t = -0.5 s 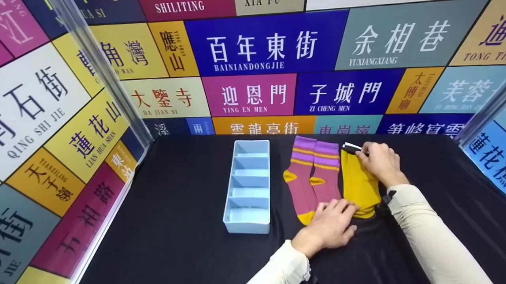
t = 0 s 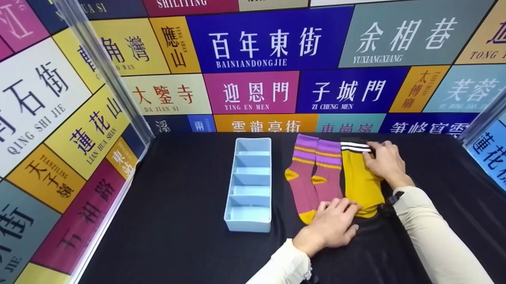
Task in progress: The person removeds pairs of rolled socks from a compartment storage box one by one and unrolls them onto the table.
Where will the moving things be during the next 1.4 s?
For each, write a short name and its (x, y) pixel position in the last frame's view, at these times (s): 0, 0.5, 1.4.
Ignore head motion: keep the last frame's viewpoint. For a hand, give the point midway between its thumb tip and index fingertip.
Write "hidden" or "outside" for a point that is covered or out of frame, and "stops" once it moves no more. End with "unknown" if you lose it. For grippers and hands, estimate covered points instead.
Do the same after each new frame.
right hand: (370, 145) (380, 155) unknown

